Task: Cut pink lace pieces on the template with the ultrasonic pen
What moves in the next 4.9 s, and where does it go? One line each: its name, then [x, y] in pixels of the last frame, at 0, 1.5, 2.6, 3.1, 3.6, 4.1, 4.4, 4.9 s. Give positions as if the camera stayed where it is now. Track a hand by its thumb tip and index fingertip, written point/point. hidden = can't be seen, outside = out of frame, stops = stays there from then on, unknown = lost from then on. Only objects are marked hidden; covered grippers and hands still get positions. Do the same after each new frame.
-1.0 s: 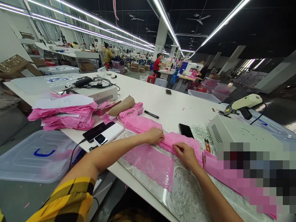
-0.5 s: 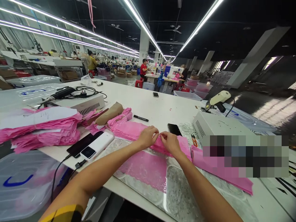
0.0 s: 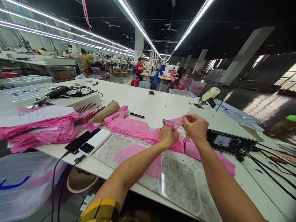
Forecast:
pink lace piece: [174, 124] [204, 188] [202, 201] stops
pink mesh fabric panel: [215, 158] [215, 158] [207, 150] [208, 152] [206, 180] [207, 183] stops
left hand: [176, 131]/[173, 132] [181, 176]/[180, 177] [194, 149]/[193, 145] [198, 153]/[198, 151] [190, 185]/[188, 186] [190, 191]/[188, 192] [187, 187]/[188, 192] [184, 188]/[185, 195]
right hand: [184, 117]/[182, 117] [235, 204]/[236, 209] [202, 156]/[201, 154] [209, 158]/[205, 157] [225, 199]/[217, 194] [229, 205]/[220, 199] stops

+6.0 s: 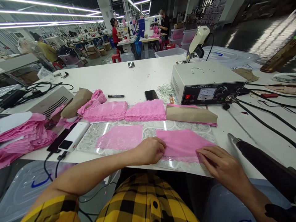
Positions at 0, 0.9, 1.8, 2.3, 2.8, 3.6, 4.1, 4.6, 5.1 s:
pink mesh fabric panel: [181, 144] [184, 142] [181, 140] [178, 138] [174, 140] [146, 141] [137, 142] [123, 140] [117, 135]
pink mesh fabric panel: hidden hidden hidden [178, 152] [178, 152] [178, 152] [178, 152] [178, 152] [180, 145]
left hand: [160, 153]/[161, 159] [161, 154]/[163, 158] [165, 156]/[166, 156] [164, 145]/[165, 147] [162, 148]/[164, 151] [143, 118]/[151, 134] [129, 134]/[128, 139] [112, 132]/[114, 136] [155, 154]/[161, 146]
right hand: [200, 154]/[196, 152] [176, 155]/[172, 154] [174, 152]/[171, 155] [191, 144]/[186, 143] [198, 139]/[196, 138] [147, 130]/[141, 129] [153, 134]/[155, 134] [139, 126]/[140, 128] [202, 135]/[205, 134]

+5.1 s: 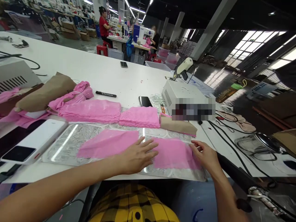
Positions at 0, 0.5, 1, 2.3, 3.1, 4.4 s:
black ultrasonic pen: [234, 171] [234, 171] [234, 171] [234, 171] [234, 171] [228, 169]
left hand: [153, 162]/[158, 154] [158, 163]/[165, 154] [157, 162]/[164, 153] [159, 161]/[168, 155] [159, 162]/[167, 155] [184, 165]/[190, 161]
right hand: [190, 144]/[190, 143] [190, 145]/[189, 145] [193, 143]/[193, 147] [198, 153]/[201, 160] [202, 154]/[205, 164] [212, 161]/[230, 158]

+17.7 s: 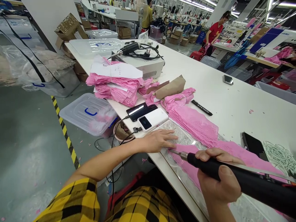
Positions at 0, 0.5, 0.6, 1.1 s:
black ultrasonic pen: [238, 179] [252, 176] [247, 174] [242, 170]
left hand: [163, 144]/[174, 149] [157, 142]/[170, 149] stops
right hand: [219, 164]/[220, 160] [230, 160]/[231, 154] [225, 158]/[226, 152] [219, 153]/[222, 152]

